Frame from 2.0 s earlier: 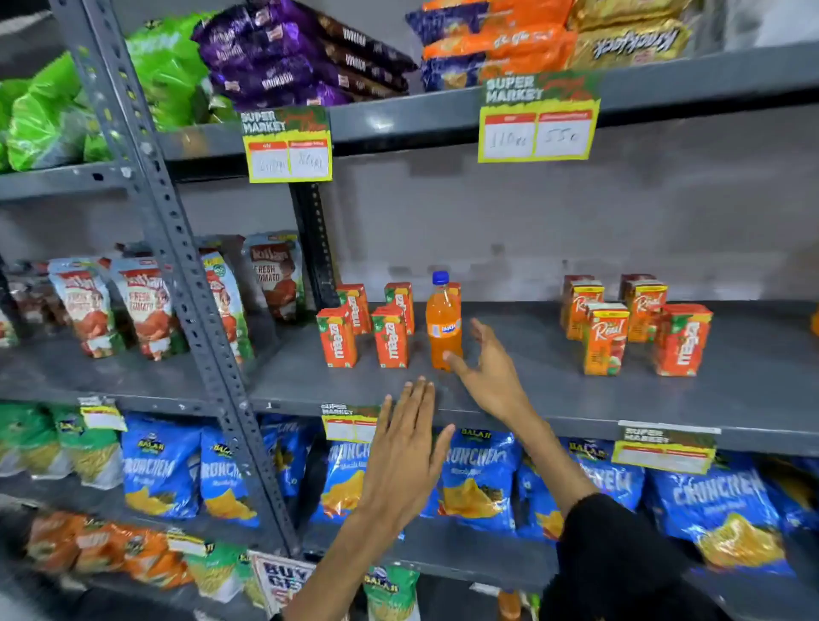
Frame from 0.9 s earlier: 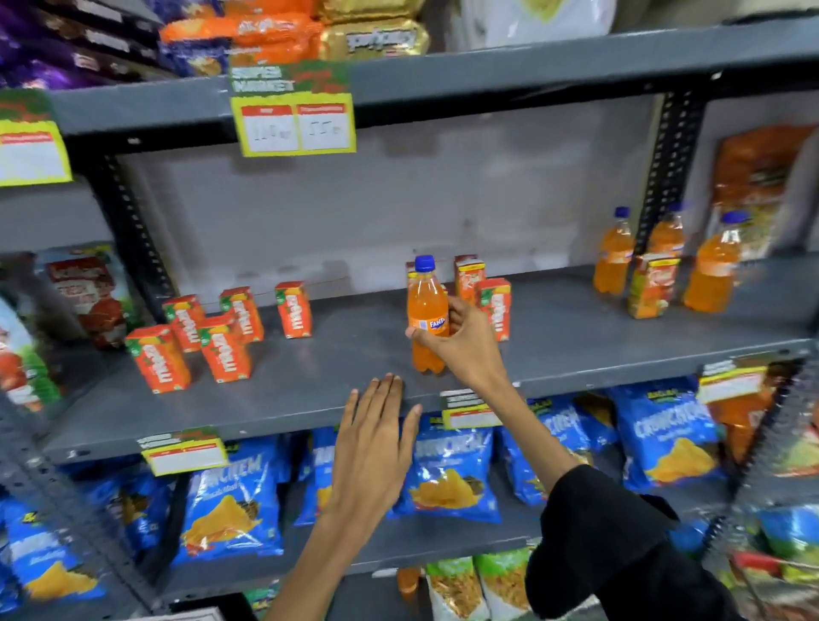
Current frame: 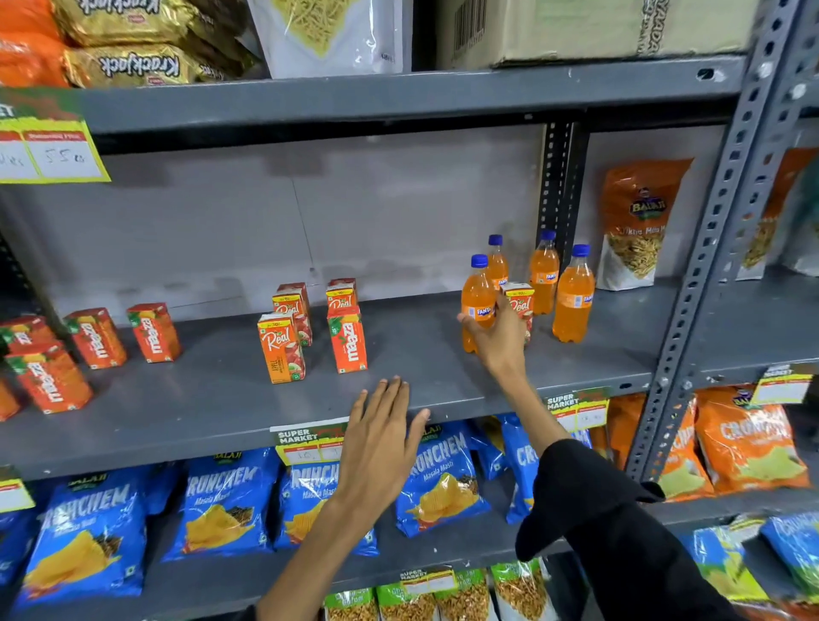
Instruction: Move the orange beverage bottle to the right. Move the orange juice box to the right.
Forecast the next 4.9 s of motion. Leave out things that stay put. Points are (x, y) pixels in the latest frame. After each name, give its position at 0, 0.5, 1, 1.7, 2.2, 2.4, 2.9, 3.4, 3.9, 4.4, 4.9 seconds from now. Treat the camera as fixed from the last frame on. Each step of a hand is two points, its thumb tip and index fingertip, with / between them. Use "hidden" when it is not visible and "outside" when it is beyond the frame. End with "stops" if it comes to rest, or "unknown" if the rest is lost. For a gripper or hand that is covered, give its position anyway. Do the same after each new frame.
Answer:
orange Maaza juice box: (347, 342) (347, 342) (346, 335) (233, 356) (124, 367) stops
orange Real juice box: (520, 311) (520, 311) (520, 311) (520, 311) (520, 311) (520, 311) (520, 311) (520, 311) (516, 312) (506, 328) (356, 341)
left hand: (425, 411)/(403, 381) (415, 412)/(392, 377) (325, 423)/(304, 397) (190, 450)/(185, 421) (73, 463)/(90, 435) (77, 463)/(90, 436) (134, 464)/(132, 431) (394, 422)/(371, 394) (425, 415)/(399, 389) (401, 420)/(371, 386) (313, 430)/(292, 398)
right hand: (462, 314)/(481, 299) (462, 353)/(475, 325) (325, 352)/(353, 337) (189, 374)/(223, 360) (88, 383)/(131, 364) (95, 382)/(144, 359) (145, 390)/(195, 355) (456, 339)/(474, 327) (499, 331)/(528, 312) (483, 345)/(504, 332) (335, 360)/(360, 350)

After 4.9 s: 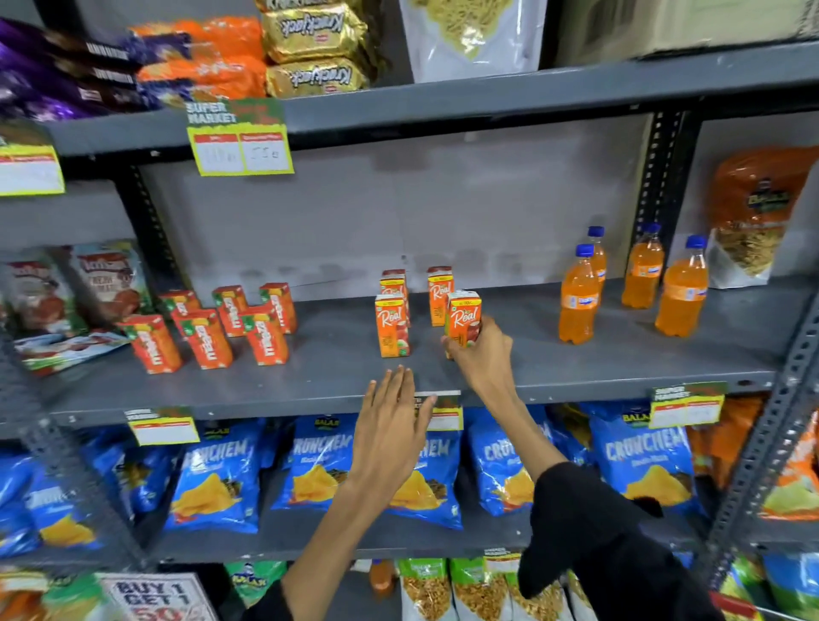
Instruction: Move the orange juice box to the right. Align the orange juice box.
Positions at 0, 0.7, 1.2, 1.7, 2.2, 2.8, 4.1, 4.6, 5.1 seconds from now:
orange Real juice box: (463, 323) (448, 321) stops
left hand: (431, 398)/(407, 369) (429, 403)/(406, 373) (243, 378)/(230, 357) (224, 355)/(190, 341) (211, 355)/(189, 343) (222, 349)/(184, 330) (413, 341)/(382, 332) (415, 343)/(383, 335) (517, 316)/(501, 307)
right hand: (444, 339)/(466, 331) (431, 339)/(462, 321) (288, 352)/(318, 326) (239, 357)/(289, 335) (242, 357)/(277, 335) (254, 356)/(290, 334) (431, 346)/(461, 327) (429, 347)/(460, 327) (580, 314)/(595, 304)

